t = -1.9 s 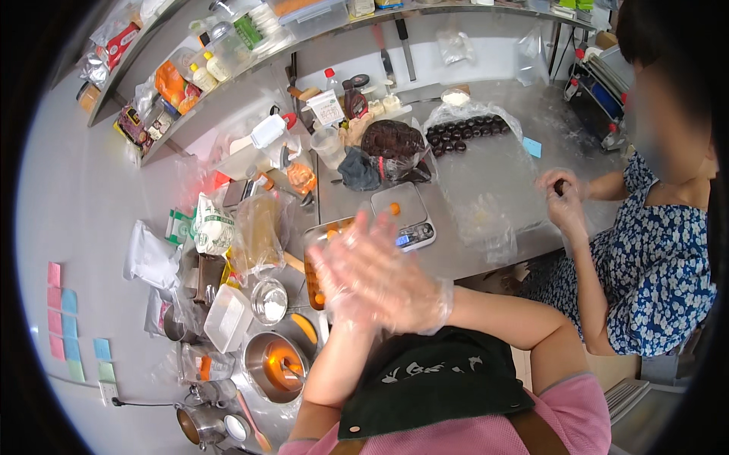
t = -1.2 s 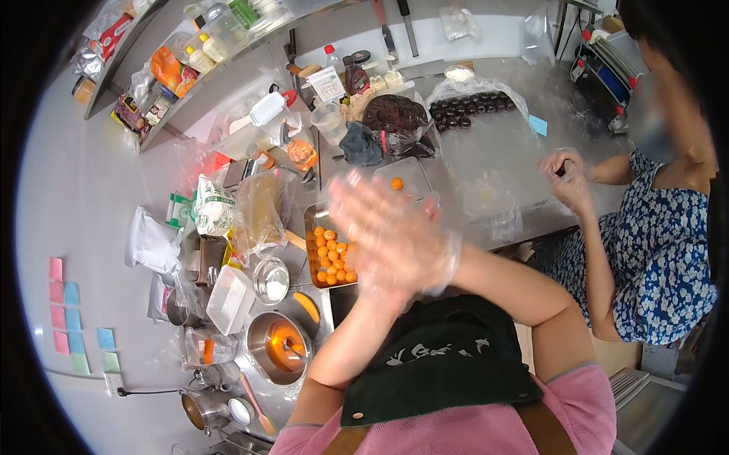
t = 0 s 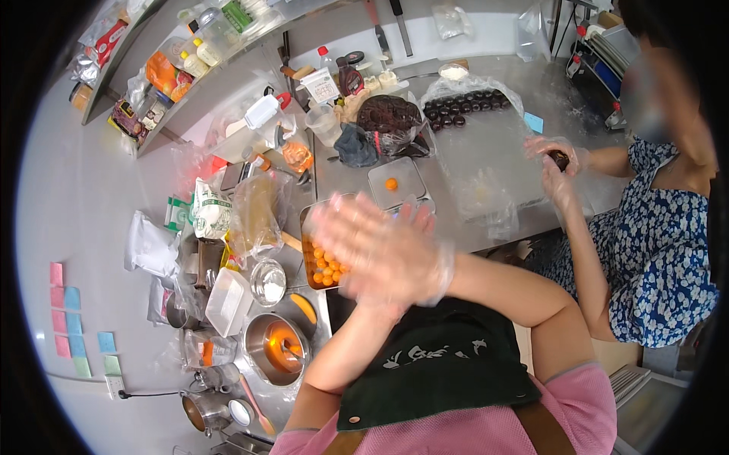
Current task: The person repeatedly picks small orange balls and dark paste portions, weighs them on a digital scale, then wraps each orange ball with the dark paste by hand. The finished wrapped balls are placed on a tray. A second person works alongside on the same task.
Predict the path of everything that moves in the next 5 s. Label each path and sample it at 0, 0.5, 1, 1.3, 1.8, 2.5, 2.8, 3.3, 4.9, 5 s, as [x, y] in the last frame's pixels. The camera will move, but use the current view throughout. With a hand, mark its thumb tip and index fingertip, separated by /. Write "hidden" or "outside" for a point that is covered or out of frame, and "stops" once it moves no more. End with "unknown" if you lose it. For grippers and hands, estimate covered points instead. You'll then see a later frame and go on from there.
left hand: [354, 242]/[381, 198] [351, 235]/[381, 196] [384, 233]/[403, 207] [378, 236]/[393, 209] [373, 238]/[387, 203] [359, 246]/[381, 204] [345, 233]/[374, 201] [377, 236]/[405, 205] [395, 214]/[421, 194] [393, 210]/[416, 187]
right hand: [357, 280]/[333, 224] [364, 272]/[342, 226] [372, 252]/[362, 195] [367, 254]/[359, 198] [374, 276]/[364, 219] [364, 285]/[346, 236] [364, 274]/[356, 222] [368, 273]/[353, 213] [384, 277]/[368, 213] [393, 264]/[386, 201]

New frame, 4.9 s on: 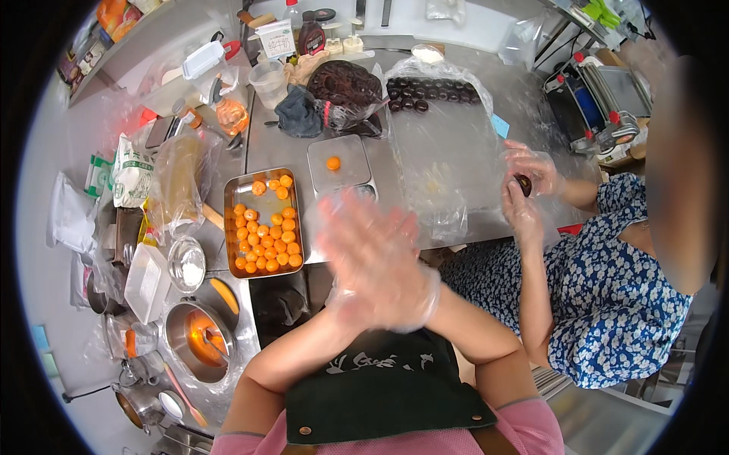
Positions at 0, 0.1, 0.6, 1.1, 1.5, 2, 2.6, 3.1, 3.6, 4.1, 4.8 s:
dark paste portion: hidden hidden hidden [386, 249] hidden hidden hidden hidden hidden [367, 250] [371, 248]
left hand: [350, 227]/[381, 198] [348, 220]/[376, 189] [370, 236]/[392, 211] [351, 214]/[385, 192] [351, 229]/[386, 191] [341, 253]/[377, 198] [334, 260]/[349, 186] [363, 229]/[392, 198] [371, 229]/[398, 204] [330, 208]/[387, 189] [335, 205]/[391, 189]
right hand: [334, 309]/[322, 232] [344, 293]/[347, 217] [356, 266]/[353, 187] [379, 234]/[391, 160] [347, 278]/[351, 189] [353, 269]/[356, 187] [345, 297]/[342, 202] [367, 261]/[383, 176] [351, 257]/[371, 165] [381, 302]/[383, 263] [375, 301]/[381, 249]

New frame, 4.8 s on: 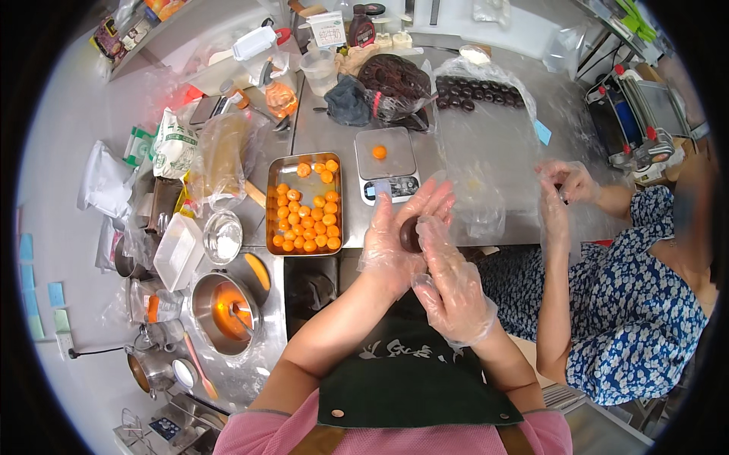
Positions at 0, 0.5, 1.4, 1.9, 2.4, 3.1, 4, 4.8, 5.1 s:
dark paste portion: [411, 234] [405, 231] [412, 221] [417, 216] [417, 217] [400, 240] [335, 271] [345, 232] [360, 231]
small orange ball: [379, 152] [379, 152] [379, 152] [379, 152] [379, 152] [379, 152] [375, 156] [354, 231] [365, 231]
left hand: [380, 190]/[435, 181] [377, 189]/[432, 179] [376, 185]/[431, 178] [384, 178]/[435, 173] [381, 183]/[434, 179] [368, 199]/[422, 194] [302, 250]/[339, 245] [310, 211]/[355, 204] [323, 203]/[377, 200]
right hand: [410, 288]/[422, 235] [401, 287]/[414, 233] [396, 283]/[410, 229] [405, 272]/[425, 213] [407, 275]/[414, 227] [407, 280]/[419, 239] [381, 157]/[372, 148] [363, 241]/[356, 220] [372, 242]/[368, 223]

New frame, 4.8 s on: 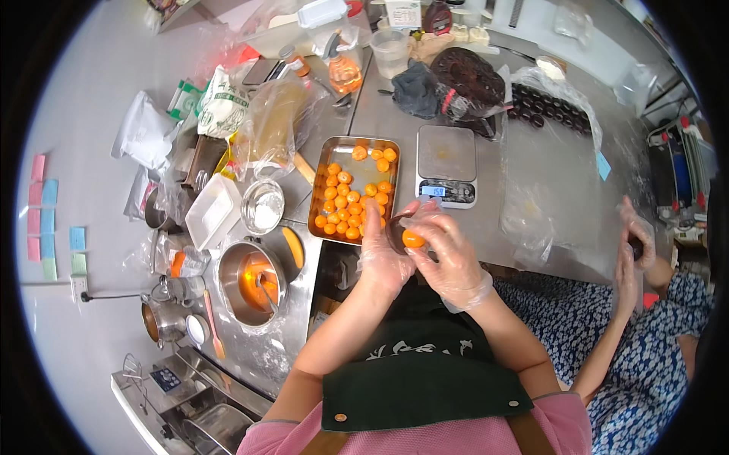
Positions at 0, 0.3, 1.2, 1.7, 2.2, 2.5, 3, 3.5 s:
dark paste portion: [400, 233] [416, 237] [455, 248] [458, 255] [467, 263] stops
small orange ball: [413, 238] [426, 240] [455, 253] [458, 264] [468, 265] [466, 262] [473, 260] [470, 266]
left hand: [366, 202]/[416, 204] [383, 198]/[441, 206] [425, 210]/[465, 225] [461, 250]/[467, 245] [469, 266]/[470, 249] [471, 267]/[470, 249] [471, 261]/[473, 249] [466, 265]/[470, 250]
right hand: [418, 248]/[417, 225] [428, 252]/[429, 232] [446, 268]/[473, 223] [454, 291]/[481, 229] [437, 293]/[454, 238] [435, 284]/[458, 243] [435, 275]/[463, 237] [434, 284]/[460, 242]

